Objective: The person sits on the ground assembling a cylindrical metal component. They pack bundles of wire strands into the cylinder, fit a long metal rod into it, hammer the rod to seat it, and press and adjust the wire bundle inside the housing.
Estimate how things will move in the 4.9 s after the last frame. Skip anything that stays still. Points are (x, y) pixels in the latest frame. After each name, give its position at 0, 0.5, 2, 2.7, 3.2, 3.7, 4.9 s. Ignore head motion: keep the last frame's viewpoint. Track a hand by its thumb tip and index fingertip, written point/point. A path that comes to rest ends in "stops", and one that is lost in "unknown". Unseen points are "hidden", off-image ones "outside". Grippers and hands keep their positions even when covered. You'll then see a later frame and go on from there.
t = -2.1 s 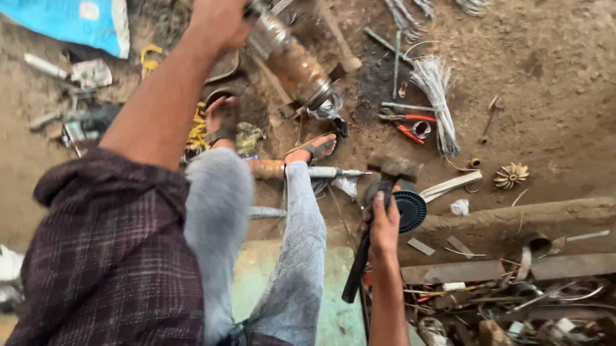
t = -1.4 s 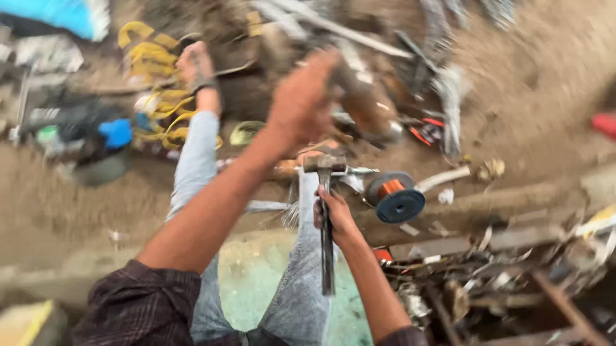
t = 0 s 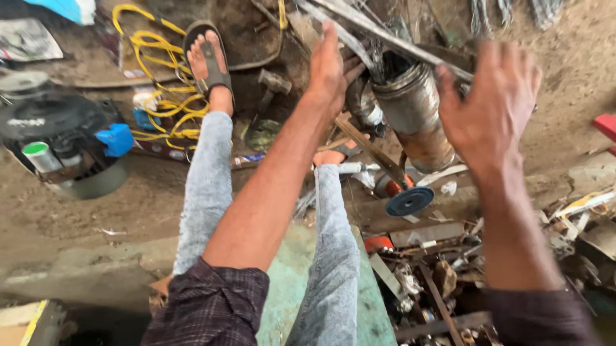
rusty metal cylinder housing: (416, 117) (415, 110) hidden (404, 94) (432, 117) (438, 119) (445, 116)
long metal rod: (395, 42) (444, 71) (298, 132) (285, 123) (274, 115) stops
bundle of silver wire strands: (348, 40) (361, 45) hidden (358, 42) (386, 18) outside (380, 16)
left hand: (329, 25)/(348, 28) (352, 37)/(349, 30) unknown
right hand: (447, 73)/(479, 59) (504, 116)/(530, 126) (283, 185)/(285, 186) (474, 67)/(504, 62) (435, 43)/(488, 74) (432, 52)/(486, 82) (427, 54)/(483, 77)

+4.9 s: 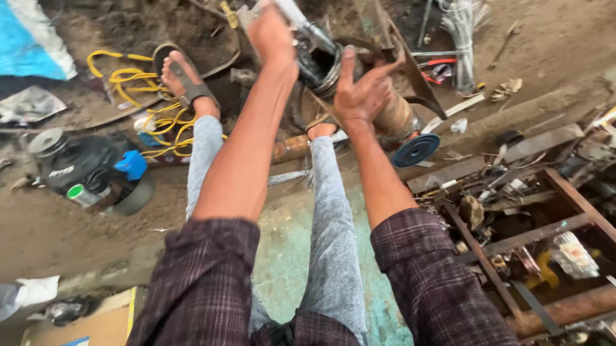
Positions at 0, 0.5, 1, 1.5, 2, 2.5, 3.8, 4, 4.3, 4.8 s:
rusty metal cylinder housing: (379, 100) (380, 106) (383, 107) (380, 109) (381, 110) (379, 110) (380, 114) (383, 116) stops
bundle of silver wire strands: (300, 21) (281, 16) (281, 4) (281, 28) (283, 26) (311, 42) (316, 49) (319, 57) (325, 70) (320, 70)
left hand: outside/(281, 7) (266, 47)/(288, 68) outside/(274, 10) (258, 60)/(278, 77) (247, 19)/(265, 30) (262, 4)/(277, 32) (314, 48)/(301, 42) unknown

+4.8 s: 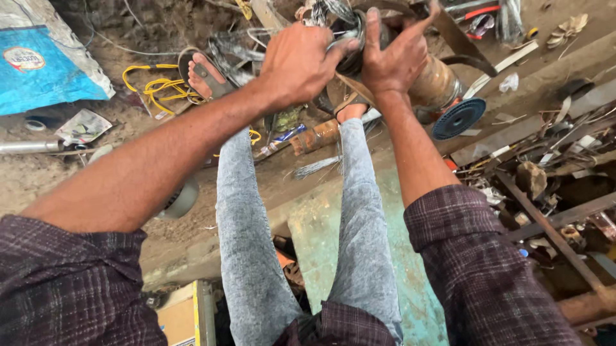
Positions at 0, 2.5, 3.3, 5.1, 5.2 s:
rusty metal cylinder housing: (420, 75) (400, 68) (401, 72) (365, 93) (363, 96)
bundle of silver wire strands: (339, 29) (320, 30) (314, 29) (318, 40) (314, 38)
left hand: (354, 45)/(319, 61) (288, 1)/(280, 8) (293, 8)/(278, 7) unknown
right hand: (370, 13)/outside (377, 1)/outside (374, 8)/outside (355, 23)/(347, 10) (344, 27)/(338, 14)

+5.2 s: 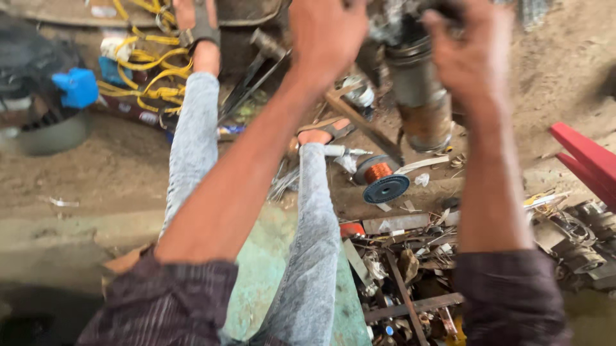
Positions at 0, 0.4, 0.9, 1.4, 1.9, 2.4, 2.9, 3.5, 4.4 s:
bundle of silver wire strands: (393, 19) outside outside outside outside outside outside outside outside
left hand: outside (401, 7)/outside outside (405, 4)/outside (408, 1)/outside outside stops
right hand: (430, 24)/(436, 7) (413, 10)/outside (417, 1)/outside (420, 2)/outside (417, 1)/outside outside outside stops

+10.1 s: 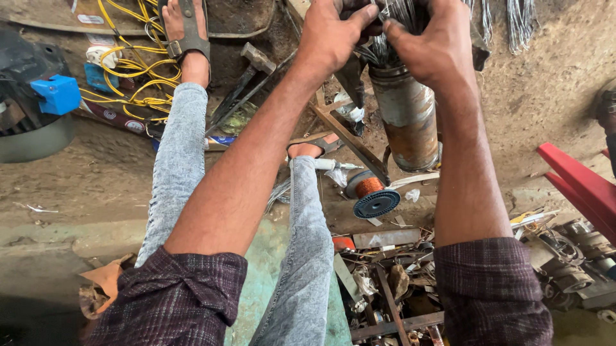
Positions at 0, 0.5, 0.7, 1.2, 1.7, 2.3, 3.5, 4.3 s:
bundle of silver wire strands: (395, 16) (395, 19) (396, 17) (395, 17) (392, 21) (393, 25) (398, 27) (400, 28)
left hand: (373, 8)/(374, 5) (374, 12)/(368, 10) (379, 13)/(372, 7) (374, 11)/(367, 4) (373, 12)/(370, 6) (375, 12)/(371, 10) (386, 10)/(370, 11) (386, 10)/(369, 13)
right hand: (390, 25)/outside (390, 27)/(410, 0) (390, 28)/outside (391, 29)/outside (393, 26)/(407, 10) (405, 19)/(410, 7) (408, 13)/outside (409, 5)/outside

